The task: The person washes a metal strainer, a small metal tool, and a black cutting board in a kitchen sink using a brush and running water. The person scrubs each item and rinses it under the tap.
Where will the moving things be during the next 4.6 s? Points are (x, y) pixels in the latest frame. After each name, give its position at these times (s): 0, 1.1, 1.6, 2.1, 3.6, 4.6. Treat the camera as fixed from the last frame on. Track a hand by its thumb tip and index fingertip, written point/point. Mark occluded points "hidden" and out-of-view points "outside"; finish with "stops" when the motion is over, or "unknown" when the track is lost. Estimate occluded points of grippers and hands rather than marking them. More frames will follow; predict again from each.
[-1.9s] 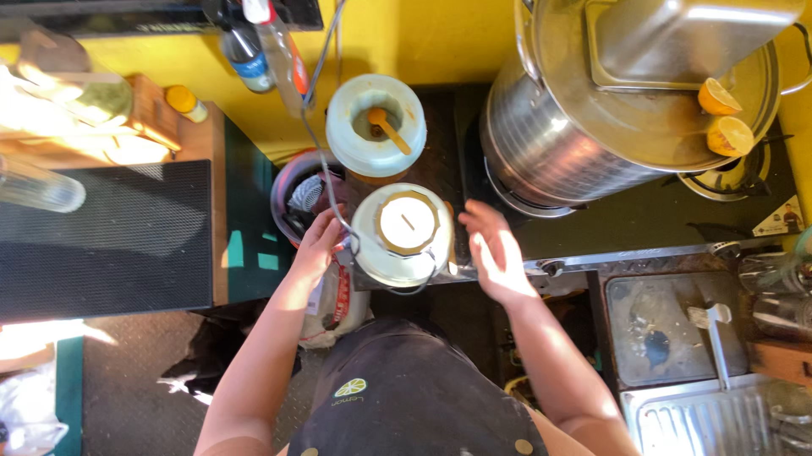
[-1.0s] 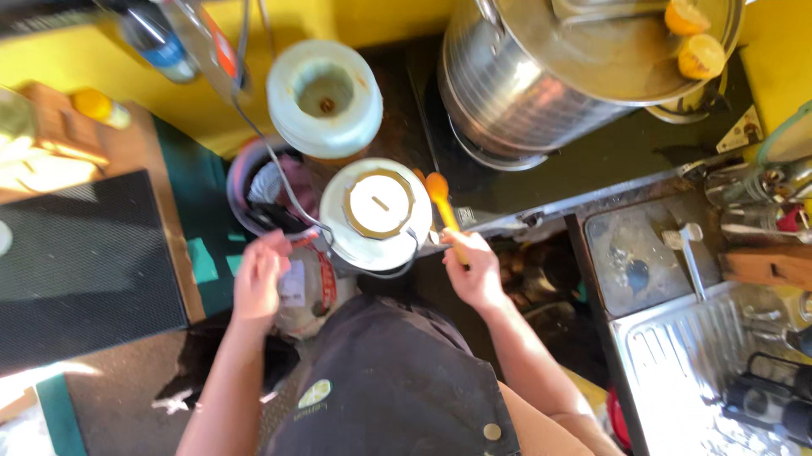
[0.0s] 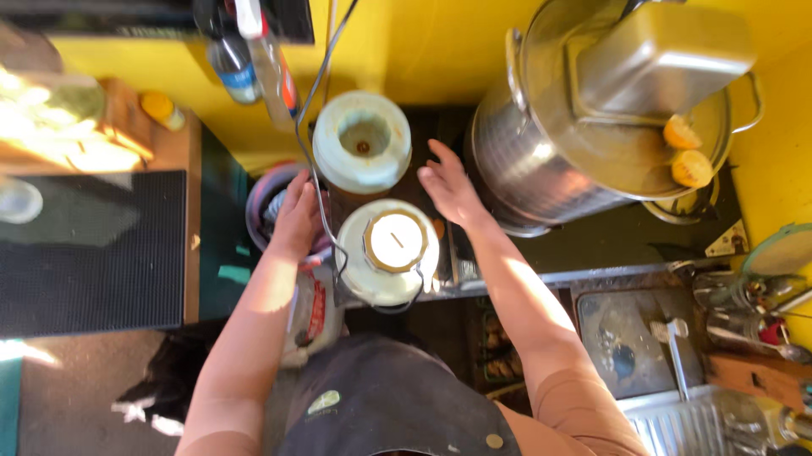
pale blue round chopper lid: (362, 141) (368, 147) (379, 149) (412, 123) (398, 104) hidden
transparent orange chopper bowl: (362, 193) (358, 194) (358, 194) (360, 156) (295, 291) outside
left hand: (306, 189)/(310, 175) (330, 180)/(330, 158) (339, 184)/(329, 162) (341, 180)/(335, 162) (261, 342)/(278, 293) outside/(634, 452)
right hand: (425, 173)/(432, 147) (398, 138)/(396, 121) (411, 139)/(411, 127) (442, 116)/(434, 109) (439, 115)/(432, 94) outside

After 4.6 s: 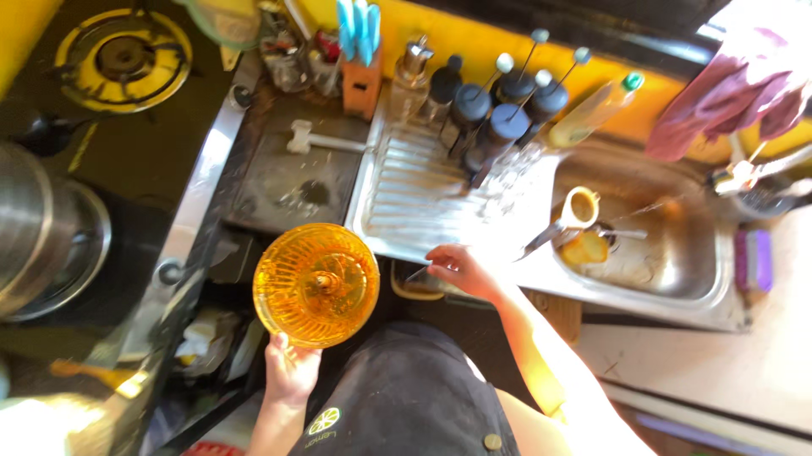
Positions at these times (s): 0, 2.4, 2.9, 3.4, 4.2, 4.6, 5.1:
transparent orange chopper bowl: (317, 285) (238, 67) (225, 87) (232, 95) (233, 82) (243, 69) (246, 65)
left hand: (279, 337)/(294, 305) (225, 82)/(216, 71) (212, 110)/(207, 100) (222, 124)/(217, 114) (218, 115)/(222, 98) (221, 96)/(228, 81) (222, 86)/(233, 76)
right hand: (430, 272)/(429, 260) outside unknown

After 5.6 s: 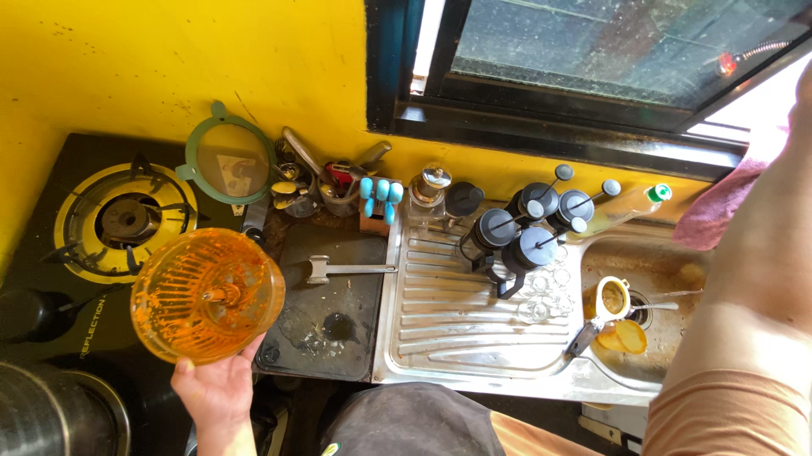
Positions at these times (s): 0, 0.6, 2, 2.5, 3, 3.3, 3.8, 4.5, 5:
transparent orange chopper bowl: (207, 296) (243, 302) (292, 339) (332, 357) (330, 334) (245, 346) (119, 386) (41, 347) (19, 351)
black-framed sliding window pane: (603, 53) (590, 61) (568, 54) (504, 75) (439, 97) stops
left hand: (182, 356)/(196, 306) (214, 354)/(227, 288) (257, 401)/(271, 361) (305, 421)/(303, 377) (295, 399)/(289, 354) (211, 421)/(195, 373) outside/(56, 413) outside outside/(7, 379)
right hand: (798, 23)/(808, 28) (789, 76)/outside (784, 15)/(771, 0) unknown

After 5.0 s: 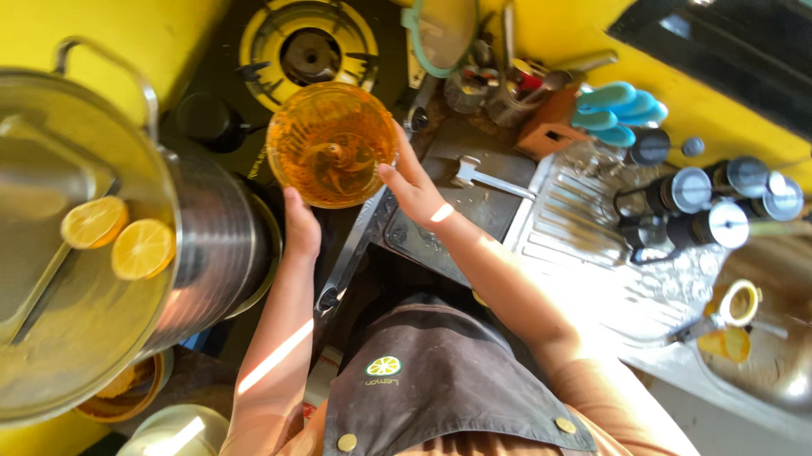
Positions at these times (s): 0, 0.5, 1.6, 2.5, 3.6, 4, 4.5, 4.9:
transparent orange chopper bowl: (332, 144) (367, 140) (369, 123) (369, 123) (369, 123) (369, 123) hidden hidden
metal meat tenderizer mallet: (490, 181) (490, 181) (475, 164) (418, 58) (437, 99) (486, 268) (602, 413) (672, 449)
left hand: (289, 188)/(304, 165) (327, 218)/(294, 164) (457, 264)/(459, 239) (428, 261)/(429, 236) (422, 260)/(425, 238) (494, 275)/(504, 254) (626, 437)/(626, 432) outside
right hand: (382, 169)/(391, 122) (440, 215)/(452, 178) (504, 203)/(497, 203) (423, 94)/(424, 87) (458, 135)/(452, 139) (506, 314)/(503, 320) outside outside

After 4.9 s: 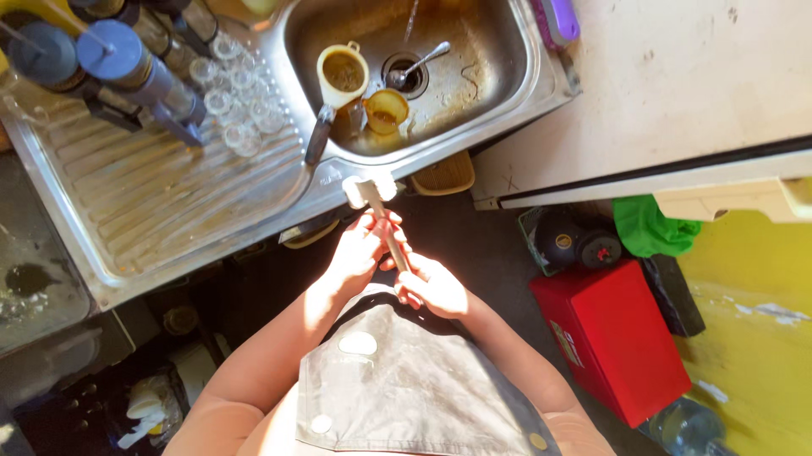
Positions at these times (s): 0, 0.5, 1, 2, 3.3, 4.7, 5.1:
metal meat tenderizer mallet: (383, 219) (395, 103) (413, 40) (415, 33) (409, 20) (405, 50) (402, 56)
left hand: (383, 220)/(394, 220) (395, 98)/(403, 110) (413, 35)/(428, 42) (415, 7)/(426, 24) (414, 20)/(411, 16) (397, 9)/(401, 30) (398, 32)/(402, 44)
right hand: (398, 278)/(385, 271) (494, 83)/(480, 79) outside outside outside (441, 16)/(439, 28) (439, 25)/(437, 36)

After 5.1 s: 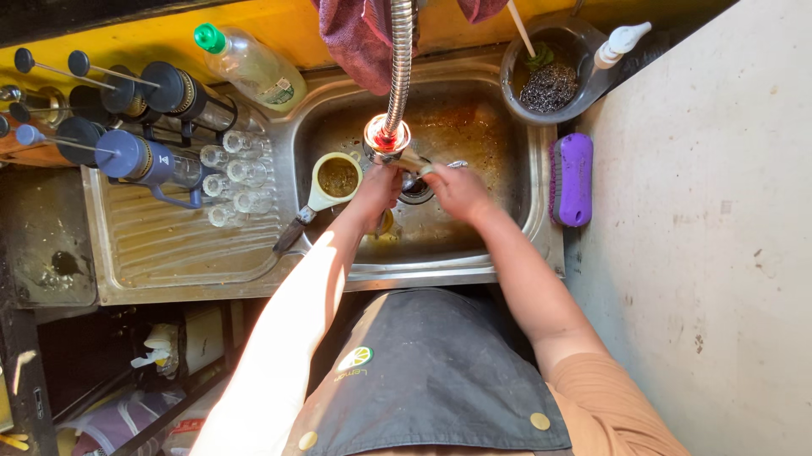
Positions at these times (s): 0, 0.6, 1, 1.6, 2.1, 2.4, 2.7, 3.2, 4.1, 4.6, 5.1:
metal meat tenderizer mallet: (387, 190) (384, 192) (390, 196) (389, 201) (379, 200) (382, 191) (386, 190) (379, 189) (382, 186) (403, 160) (411, 165)
long-handled beige dish brush: (420, 165) (440, 151) (428, 171) (417, 177) (433, 175) (418, 178) (423, 170) (427, 171) (433, 137) (456, 140) (443, 140)
left hand: (392, 164)/(392, 178) (392, 155)/(390, 176) (398, 164)/(399, 164) (389, 166)/(390, 189) (380, 160)/(386, 187) (380, 154)/(384, 179) (385, 160)/(389, 179) (379, 154)/(384, 180) (388, 169)/(392, 162) (407, 160)/(404, 144) (404, 168)/(408, 166)
right hand: (432, 172)/(437, 174) (447, 166)/(450, 175) (434, 180)/(445, 184) (430, 180)/(436, 186) (445, 171)/(450, 186) (431, 187)/(438, 197) (433, 186)/(438, 196) (436, 183)/(444, 192) (414, 160)/(411, 155) (441, 149)/(436, 150) (435, 150)/(429, 155)

